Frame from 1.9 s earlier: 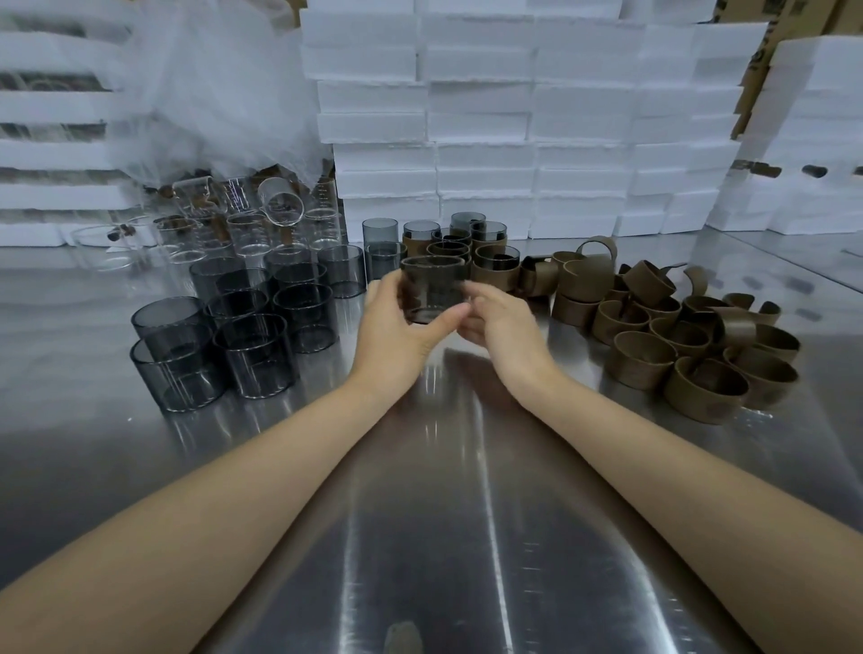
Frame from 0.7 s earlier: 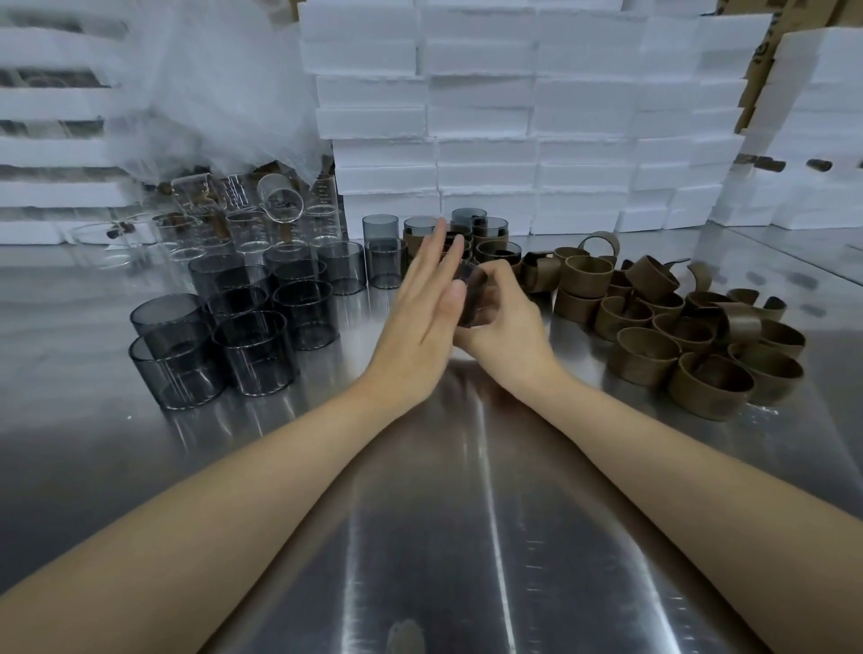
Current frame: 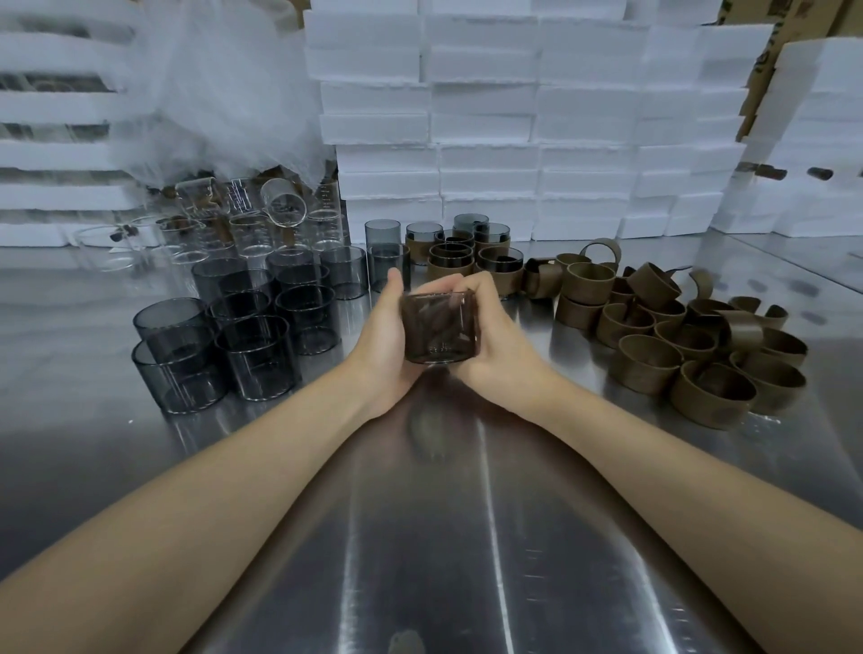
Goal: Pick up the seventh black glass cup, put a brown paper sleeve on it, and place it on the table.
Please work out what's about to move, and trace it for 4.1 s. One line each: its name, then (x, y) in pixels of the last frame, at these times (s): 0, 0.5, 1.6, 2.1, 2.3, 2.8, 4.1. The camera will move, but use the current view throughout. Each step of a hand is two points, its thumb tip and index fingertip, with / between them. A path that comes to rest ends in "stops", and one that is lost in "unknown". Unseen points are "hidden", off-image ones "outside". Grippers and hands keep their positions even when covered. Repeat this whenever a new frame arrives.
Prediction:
black glass cup: (440, 326) (465, 296) (459, 314) stops
brown paper sleeve: (589, 282) (589, 282) (585, 277) (501, 258) (478, 256) (497, 281) (460, 303)
left hand: (392, 269)/(459, 288) (480, 282)/(480, 288) (468, 291)/(470, 268) (447, 299)/(457, 281) (450, 298)/(462, 277) (456, 301)/(451, 269) (445, 312)/(465, 277)
right hand: (439, 350)/(444, 299) (483, 332)/(474, 273) (548, 307)/(546, 284) (511, 286)/(507, 272) (491, 290)/(481, 279) (466, 288)/(486, 297) (478, 297)/(477, 288)

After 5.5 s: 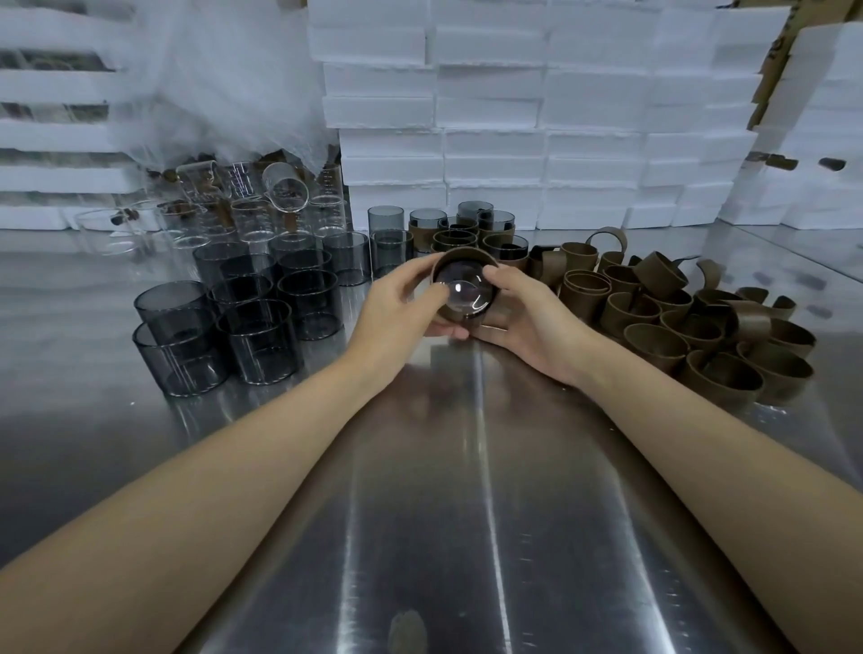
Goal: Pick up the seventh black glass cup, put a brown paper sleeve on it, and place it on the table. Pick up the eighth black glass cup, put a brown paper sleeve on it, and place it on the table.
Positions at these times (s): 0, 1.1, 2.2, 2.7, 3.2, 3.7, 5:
black glass cup: (464, 287) (473, 274) (452, 284) (458, 292) (462, 299) (463, 293) (469, 249)
brown paper sleeve: (464, 279) (473, 285) (452, 284) (458, 294) (462, 304) (461, 301) (468, 260)
black glass cup: (311, 305) (311, 305) (311, 305) (311, 305) (311, 305) (311, 305) (441, 307)
left hand: (445, 288)/(457, 257) (441, 256)/(461, 279) (454, 309)/(426, 264) (463, 320)/(436, 278) (459, 333)/(431, 281) (424, 317)/(421, 267) (457, 292)/(420, 259)
right hand: (480, 273)/(456, 274) (506, 241)/(477, 254) (458, 321)/(488, 270) (463, 326)/(492, 281) (454, 327)/(479, 274) (480, 307)/(460, 300) (457, 345)/(464, 278)

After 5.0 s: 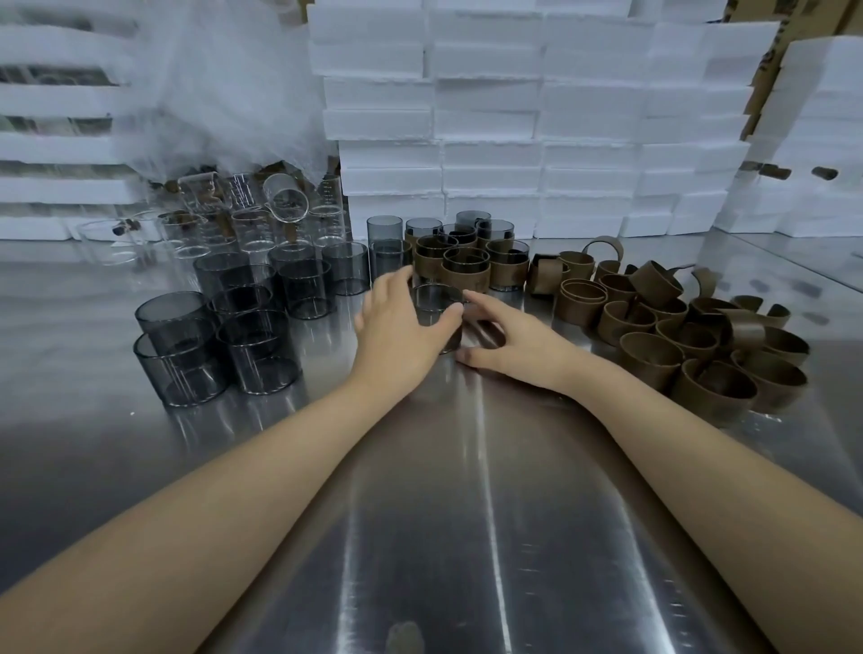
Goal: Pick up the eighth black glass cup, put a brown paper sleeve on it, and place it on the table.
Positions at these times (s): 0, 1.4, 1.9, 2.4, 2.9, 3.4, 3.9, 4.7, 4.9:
black glass cup: (438, 317) (437, 314) (452, 319) (475, 300) (467, 298) (456, 314) (463, 303) (454, 305) (449, 306)
left hand: (455, 301)/(418, 269) (475, 296)/(443, 285) (443, 278)/(449, 289) (453, 297)/(464, 258) (485, 329)/(468, 268) (442, 273)/(459, 282) (489, 324)/(471, 257) (489, 311)/(472, 277) (487, 314)/(469, 283)
right hand: (455, 354)/(462, 287) (437, 354)/(438, 281) (440, 360)/(443, 287) (459, 347)/(459, 277) (458, 338)/(457, 270) (443, 353)/(451, 283) (477, 266)/(442, 305) (465, 279)/(428, 324) (461, 276)/(422, 323)

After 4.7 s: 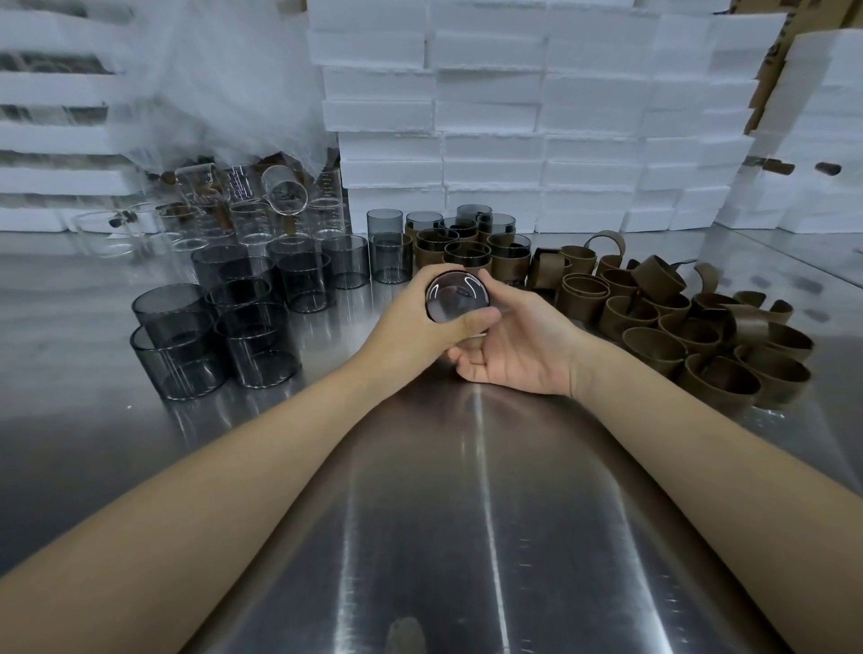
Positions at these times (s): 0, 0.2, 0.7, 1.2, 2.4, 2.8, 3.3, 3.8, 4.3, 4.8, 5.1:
black glass cup: (456, 298) (451, 300) (447, 304) (453, 293) (436, 318) (440, 306) (472, 293) (444, 279) (492, 314) (425, 286) (441, 290)
left hand: (491, 305)/(474, 271) (489, 308)/(470, 276) (471, 279)/(465, 276) (429, 261)/(448, 254) (408, 250)/(445, 265) (402, 269)/(469, 293) (444, 270)/(485, 279) (457, 274)/(443, 277) (509, 308)/(489, 299) (392, 256)/(424, 275) (406, 259)/(438, 280)
right hand: (467, 272)/(429, 318) (463, 269)/(423, 317) (464, 267)/(430, 311) (457, 281)/(432, 313) (428, 361)/(453, 315) (442, 351)/(451, 299) (490, 328)/(476, 252) (511, 286)/(479, 272) (529, 245)/(462, 276) (503, 324)/(499, 297) (536, 317)/(541, 290)

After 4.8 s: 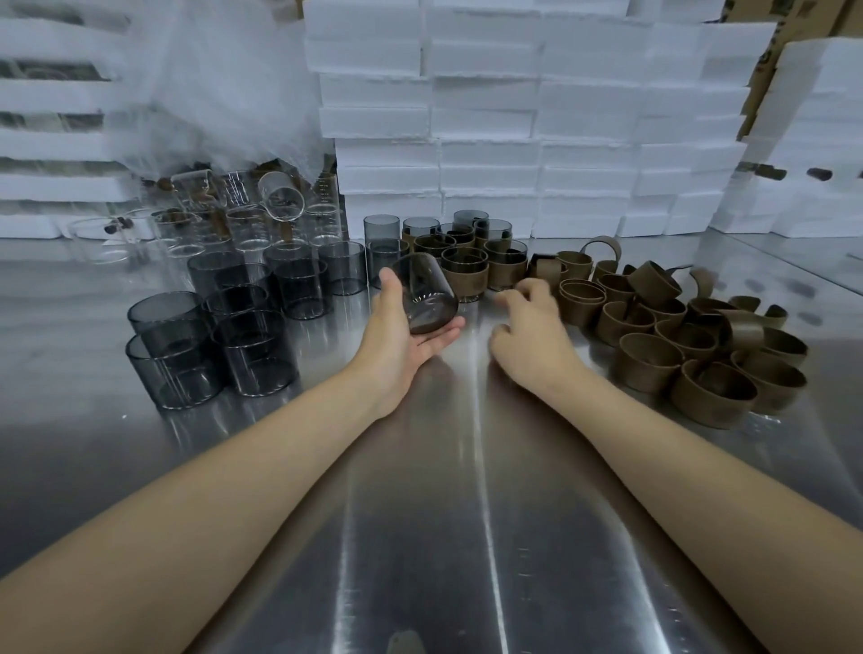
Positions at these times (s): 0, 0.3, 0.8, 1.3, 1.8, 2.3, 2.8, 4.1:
black glass cup: (422, 293) (438, 297) (438, 297) (451, 302) (451, 303) (414, 291) (435, 302) (456, 302)
brown paper sleeve: (581, 298) (580, 295) (528, 301) (502, 315) (509, 283) (493, 278) (481, 287) (458, 285)
brown paper sleeve: (580, 309) (585, 304) (522, 312) (501, 325) (492, 314) stops
left hand: (389, 263)/(421, 281) (403, 266)/(435, 287) (406, 265)/(436, 288) (425, 268)/(455, 291) (425, 267)/(452, 289) (409, 276)/(419, 281) (424, 266)/(430, 259) (460, 307)/(473, 280)
right hand: (500, 330)/(496, 303) (533, 323)/(538, 296) (539, 295)/(555, 278) (522, 296)/(510, 299) (539, 277)/(525, 276) (518, 285)/(512, 291) (503, 276)/(508, 285) (467, 290)/(455, 258)

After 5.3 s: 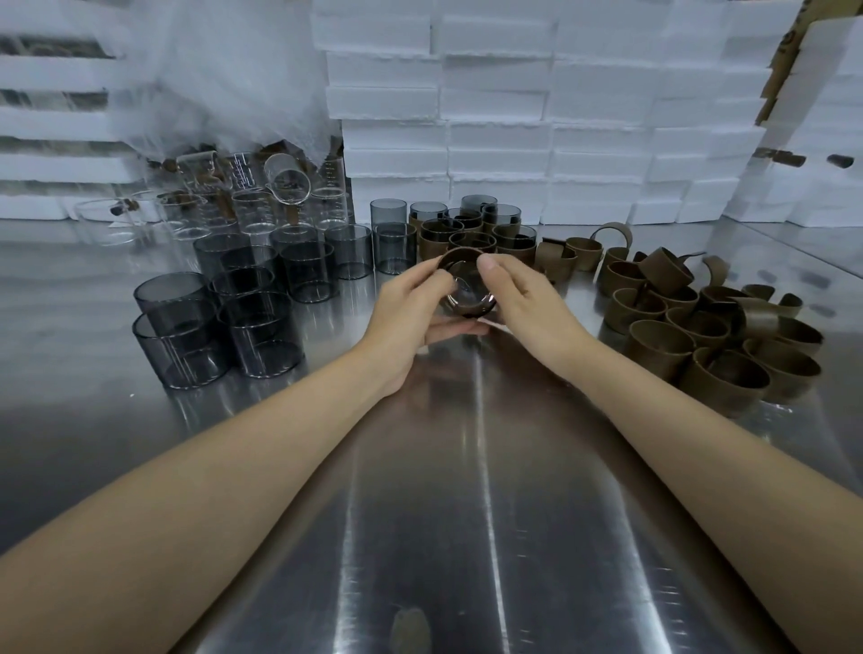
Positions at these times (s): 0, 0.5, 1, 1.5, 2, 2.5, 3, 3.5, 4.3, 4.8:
black glass cup: (468, 286) (475, 290) (480, 296) (479, 284) (486, 275) (485, 270) (466, 275) (465, 273) (460, 302) (457, 299)
brown paper sleeve: (467, 275) (475, 282) (477, 291) (479, 276) (485, 281) (485, 281) (466, 271) (465, 254) (460, 303) (457, 300)
left hand: (456, 288)/(478, 268) (466, 298)/(471, 262) (471, 312)/(481, 262) (468, 284)/(479, 258) (459, 254)/(480, 276) (448, 252)/(471, 280) (429, 269)/(439, 258) (435, 300)/(441, 228) (434, 325)/(444, 287) (426, 322)/(435, 289)
right hand: (476, 257)/(459, 262) (496, 273)/(469, 257) (497, 275)/(473, 259) (490, 246)/(451, 266) (504, 234)/(469, 244) (515, 228)/(483, 231) (496, 296)/(480, 249) (474, 313)/(484, 240) (477, 323)/(470, 289) (466, 334)/(458, 276)

